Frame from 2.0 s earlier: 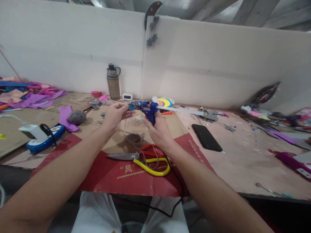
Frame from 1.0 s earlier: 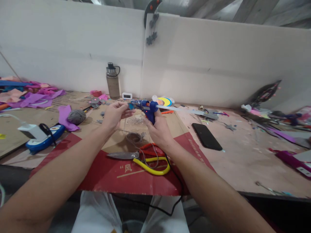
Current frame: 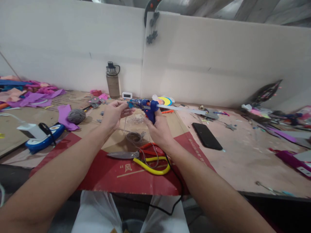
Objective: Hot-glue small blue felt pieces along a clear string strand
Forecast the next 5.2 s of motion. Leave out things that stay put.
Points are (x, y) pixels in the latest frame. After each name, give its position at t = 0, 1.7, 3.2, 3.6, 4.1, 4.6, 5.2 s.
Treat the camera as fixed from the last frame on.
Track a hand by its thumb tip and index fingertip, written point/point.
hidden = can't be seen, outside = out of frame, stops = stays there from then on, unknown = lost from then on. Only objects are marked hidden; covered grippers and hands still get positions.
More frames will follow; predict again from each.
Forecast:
blue hot glue gun: (149, 106) hidden (165, 121) (165, 121) (165, 121) (165, 121) hidden
small blue felt star on twine: (130, 104) (135, 107) (140, 108) stops
left hand: (129, 103)/(126, 105) (130, 107)/(131, 107) (135, 109)/(136, 109) (137, 110)/(137, 110) (137, 111)/(138, 111) (137, 110)/(138, 112) (138, 110)/(138, 113)

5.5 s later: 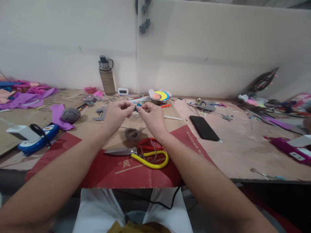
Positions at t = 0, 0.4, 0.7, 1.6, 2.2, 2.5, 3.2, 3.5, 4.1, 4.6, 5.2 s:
small blue felt star on twine: (138, 106) (139, 107) (139, 108) (137, 112) (138, 111) (138, 111) (137, 113) (137, 113) (120, 104) (115, 100) (122, 102)
left hand: (134, 107)/(135, 110) (135, 109)/(135, 111) (135, 106)/(136, 110) (137, 109)/(135, 112) (136, 107)/(135, 111) (138, 109)/(136, 110) (138, 110)/(134, 112) (138, 111)/(136, 112) (119, 102)/(117, 103) (112, 98)/(110, 98) (119, 99)/(118, 101)
right hand: (137, 106)/(140, 113) (138, 107)/(141, 104) (138, 106)/(140, 109) (137, 109)/(139, 112) (139, 108)/(140, 112) (138, 109)/(139, 112) (140, 109)/(140, 111) (141, 109)/(140, 111) (148, 100)/(146, 105) (150, 100)/(148, 114) (154, 120)/(155, 121)

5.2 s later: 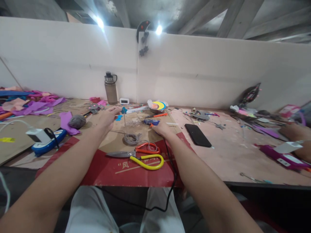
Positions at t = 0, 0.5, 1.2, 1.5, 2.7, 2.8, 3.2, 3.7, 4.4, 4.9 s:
blue hot glue gun: (154, 122) (156, 105) (142, 110) stops
right hand: (152, 127)/(154, 128) (151, 114)/(151, 110) (140, 119)/(140, 113) (140, 119)/(140, 111) (141, 118)/(142, 107) (142, 118)/(143, 106) (142, 118)/(143, 107) stops

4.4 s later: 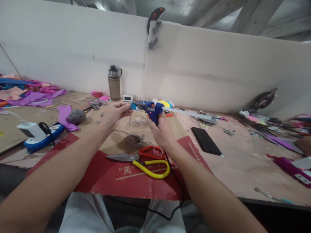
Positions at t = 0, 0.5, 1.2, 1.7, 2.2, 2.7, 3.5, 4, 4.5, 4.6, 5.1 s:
blue hot glue gun: (153, 108) (153, 109) (159, 121) (168, 126) stops
small blue felt star on twine: (133, 106) (132, 105) (136, 112) (139, 113) (140, 113) (140, 114) (139, 113) (140, 117) stops
left hand: (132, 104)/(130, 106) (131, 104)/(129, 105) (135, 111)/(134, 112) (138, 111)/(137, 112) (140, 111)/(137, 111) (141, 111)/(139, 113) (138, 112)/(138, 113) (141, 113)/(139, 115) (141, 115)/(139, 117) stops
right hand: (149, 118)/(150, 106) (148, 119)/(148, 107) (157, 121)/(161, 126) (136, 118)/(145, 115) (142, 115)/(142, 116) (142, 116)/(143, 117) (140, 116)/(144, 114) (144, 113)/(144, 116) stops

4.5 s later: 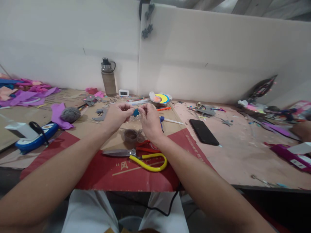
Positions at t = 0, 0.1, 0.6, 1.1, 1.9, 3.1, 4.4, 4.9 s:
small blue felt star on twine: (136, 113) (136, 113) (136, 114) (136, 114) (137, 116) (136, 118) (124, 105) (126, 110)
left hand: (136, 109)/(134, 112) (136, 110)/(135, 112) (135, 112)/(135, 112) (136, 110)/(133, 115) (139, 113)/(138, 115) (138, 116)/(138, 116) (124, 105)/(124, 105) (126, 108)/(127, 109)
right hand: (139, 107)/(140, 110) (139, 107)/(140, 111) (139, 108)/(139, 111) (141, 109)/(141, 113) (141, 110)/(141, 114) (140, 114)/(140, 117) (184, 112)/(188, 110) unknown

